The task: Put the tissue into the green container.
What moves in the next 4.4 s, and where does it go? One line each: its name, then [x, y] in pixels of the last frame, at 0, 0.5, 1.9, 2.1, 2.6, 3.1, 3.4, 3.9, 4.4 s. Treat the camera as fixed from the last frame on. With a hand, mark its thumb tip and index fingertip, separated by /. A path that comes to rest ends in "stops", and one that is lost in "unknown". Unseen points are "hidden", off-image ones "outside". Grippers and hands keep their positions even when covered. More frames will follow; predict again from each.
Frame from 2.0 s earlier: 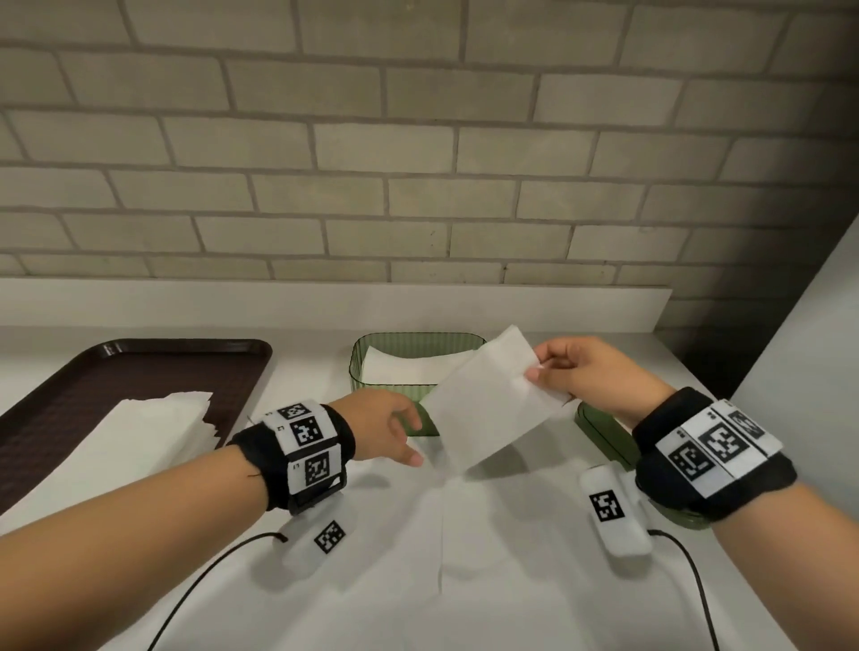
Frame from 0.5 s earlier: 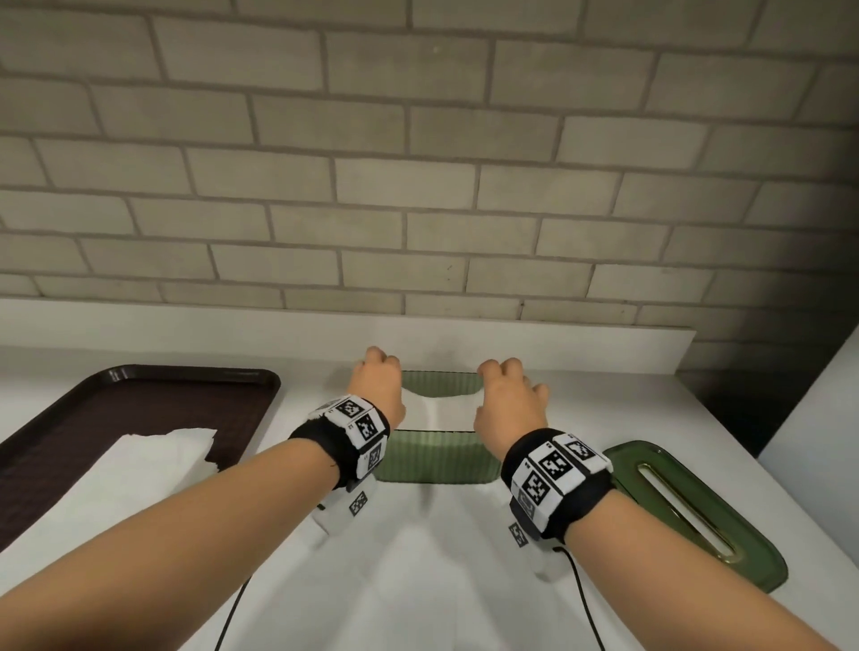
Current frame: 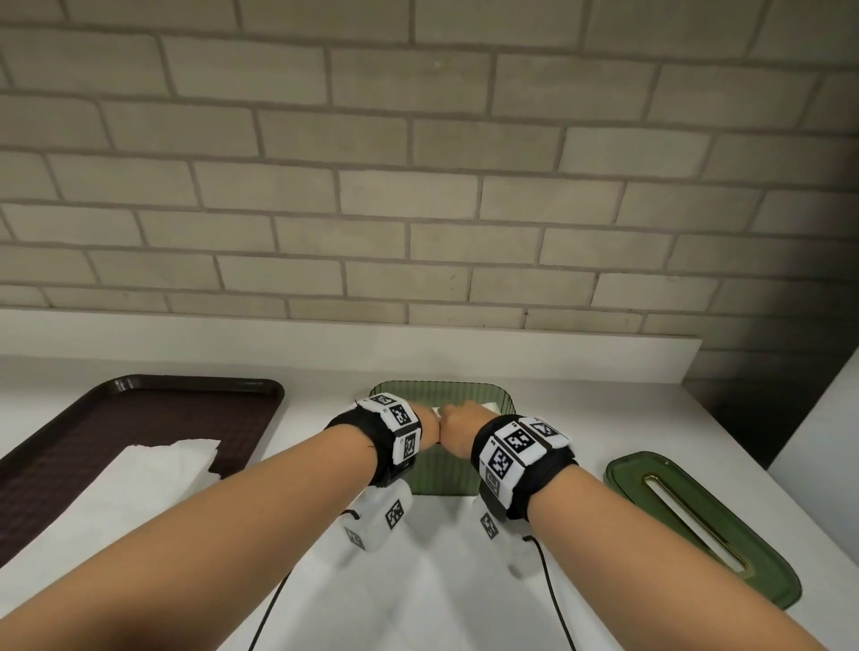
right hand: [448, 426]/[444, 421] [457, 431]/[463, 432] [482, 415]/[509, 442] [457, 418]/[466, 427] [495, 404]/[488, 415] [576, 569]/[547, 580] [566, 643]/[541, 642] outside outside

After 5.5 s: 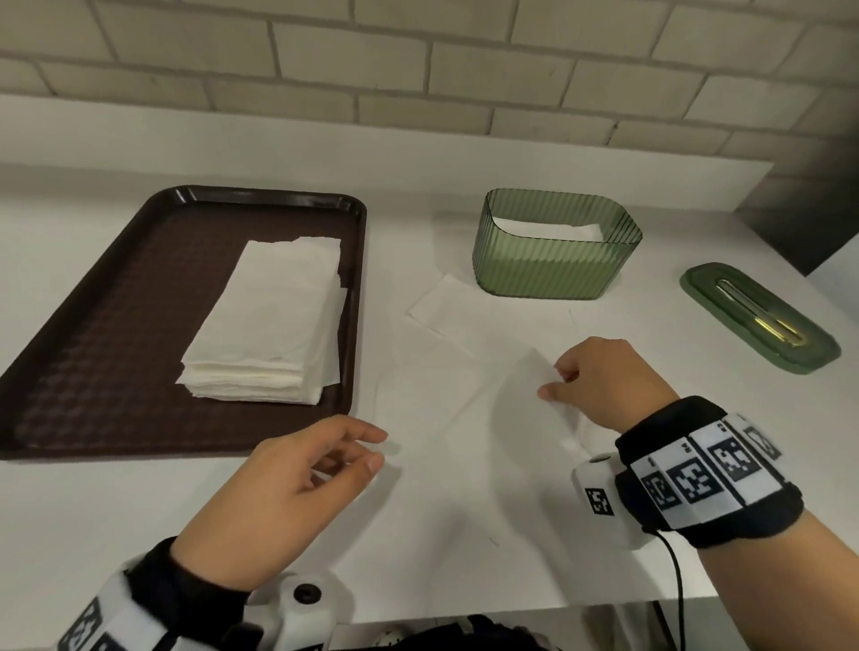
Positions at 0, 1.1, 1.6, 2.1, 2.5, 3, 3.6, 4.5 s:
white tissue: [561, 400] [798, 404] [843, 402] [840, 386] [840, 277] [699, 169] [558, 215] hidden
white tissue: [463, 326] [463, 326] [463, 326] [504, 316] [519, 265] [502, 235] [507, 279] [564, 202]
left hand: [381, 461]/[394, 443] [437, 407]/[424, 356] [420, 389]/[396, 358] [486, 286]/[469, 282] [480, 210]/[475, 223] [440, 229]/[458, 230] [456, 260]/[452, 274] [496, 174]/[493, 191]
right hand: [538, 385]/[579, 392] outside/[851, 370] outside outside outside [744, 132]/[733, 134] [605, 210]/[588, 204] [720, 272]/[677, 271]

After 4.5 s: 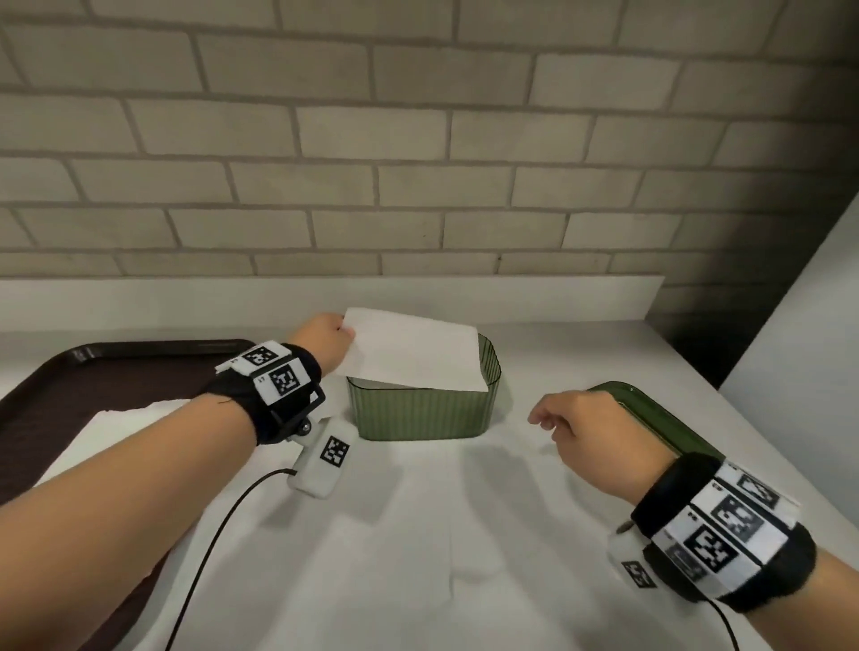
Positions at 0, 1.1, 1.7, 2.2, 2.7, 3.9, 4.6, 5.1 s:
white tissue: [413, 350] [439, 372] [438, 369] [454, 369] [454, 369] hidden hidden hidden
white tissue: [530, 611] [530, 611] [552, 590] [551, 444] [560, 347] [411, 361] [428, 356] [430, 370]
white tissue: hidden hidden hidden hidden [362, 518] [362, 518] [331, 477] [326, 383]
left hand: [346, 329]/[352, 341] [376, 373]/[373, 357] [396, 367]/[364, 354] [438, 367]/[411, 354] [458, 385]/[445, 380] [319, 477]/[287, 443] [291, 427]/[288, 424] [249, 352]/[254, 361]
right hand: [561, 419]/[525, 416] [553, 602]/[546, 523] [561, 555]/[596, 540] [595, 395]/[577, 398] [617, 315]/[604, 303] [467, 358]/[466, 323] [473, 331]/[477, 316] [479, 351]/[467, 329]

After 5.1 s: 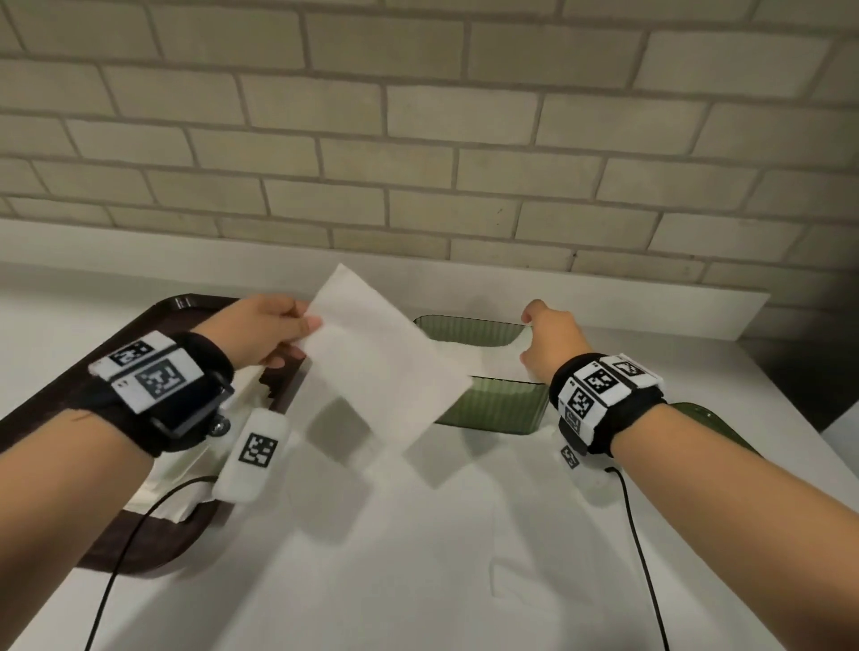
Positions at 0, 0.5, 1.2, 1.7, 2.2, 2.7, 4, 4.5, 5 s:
white tissue: [486, 360] [486, 340] [478, 363] hidden hidden hidden hidden hidden hidden
white tissue: [383, 357] [441, 263] [473, 314] [481, 345] [470, 350] [478, 360] [472, 369] [476, 361] [476, 361]
left hand: [317, 317]/[321, 325] [385, 294]/[381, 302] [418, 309]/[420, 319] [432, 331]/[429, 321] [455, 332]/[447, 310] [479, 365]/[458, 363] [420, 390]/[422, 370] [416, 314]/[438, 306] [341, 383]/[343, 363]
right hand: [539, 347]/[530, 323] [526, 329]/[533, 309] [555, 326]/[542, 332] [531, 341]/[543, 306] [490, 338]/[489, 319] [480, 368]/[482, 361] [515, 392]/[486, 367] [557, 333]/[531, 317] [617, 480]/[611, 465]

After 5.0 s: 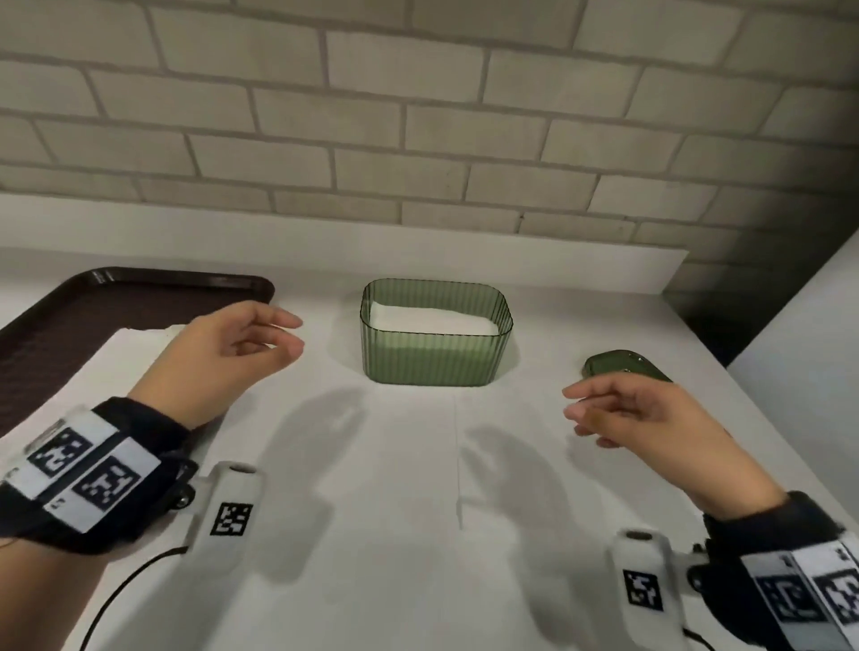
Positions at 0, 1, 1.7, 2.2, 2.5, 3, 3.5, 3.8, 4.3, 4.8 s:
white tissue: [383, 530] [383, 530] [372, 515] [368, 503] [356, 502] [336, 490] [337, 416] [340, 364] [302, 254] [367, 261]
white tissue: [505, 466] [505, 466] [505, 466] [505, 466] [505, 466] [501, 468] [508, 443] [501, 388] [452, 290] [437, 312]
left hand: [302, 345]/[302, 325] [310, 468]/[318, 430] [332, 469]/[325, 451] [307, 528]/[320, 491] [310, 591]/[312, 521] [281, 539]/[289, 513] [292, 458]/[292, 405] [281, 381]/[291, 352] [239, 268]/[251, 245] [314, 271]/[325, 259]
right hand: [569, 414]/[563, 401] [386, 526]/[410, 507] [516, 497]/[523, 481] [504, 454]/[501, 387] [489, 447]/[492, 393] [484, 439]/[493, 417] [512, 383]/[510, 381] [539, 338]/[534, 344] [503, 294]/[498, 288] [483, 309]/[473, 296]

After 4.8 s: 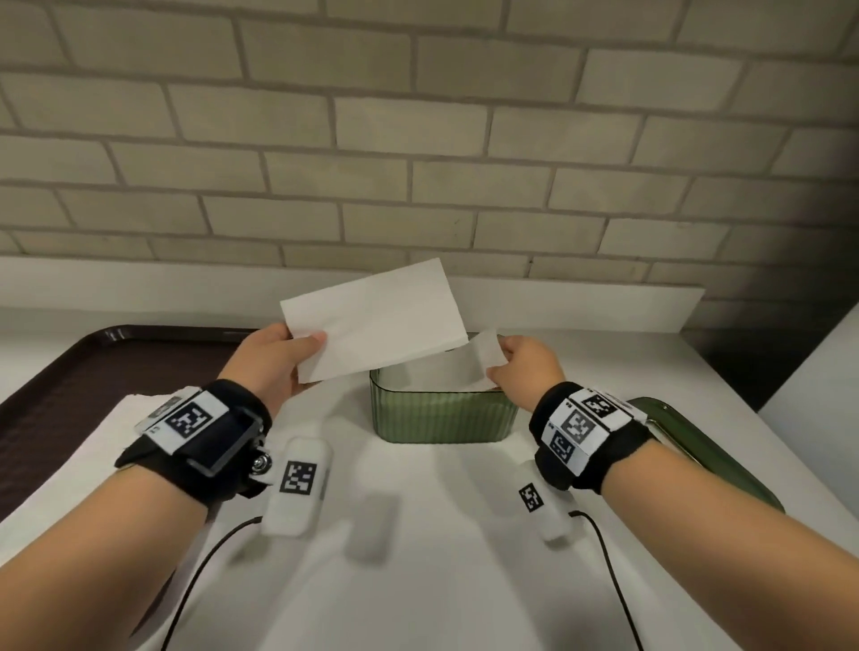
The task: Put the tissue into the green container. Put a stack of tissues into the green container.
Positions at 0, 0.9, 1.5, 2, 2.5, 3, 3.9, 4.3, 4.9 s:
white tissue: [376, 319] [446, 362] [468, 374] [455, 384] [445, 379] stops
left hand: [323, 333]/[333, 320] [401, 353]/[394, 331] [457, 383]/[454, 357] [439, 375]/[444, 370] [381, 393]/[386, 382] [393, 359]/[406, 348] outside/[302, 629] outside/[151, 650] outside
right hand: [497, 363]/[486, 348] [496, 364]/[487, 347] [489, 378]/[482, 369] [477, 382]/[466, 374] [489, 376]/[495, 380] [530, 374]/[505, 381] [561, 573]/[550, 593] [466, 573]/[448, 575] [138, 479]/[149, 473]

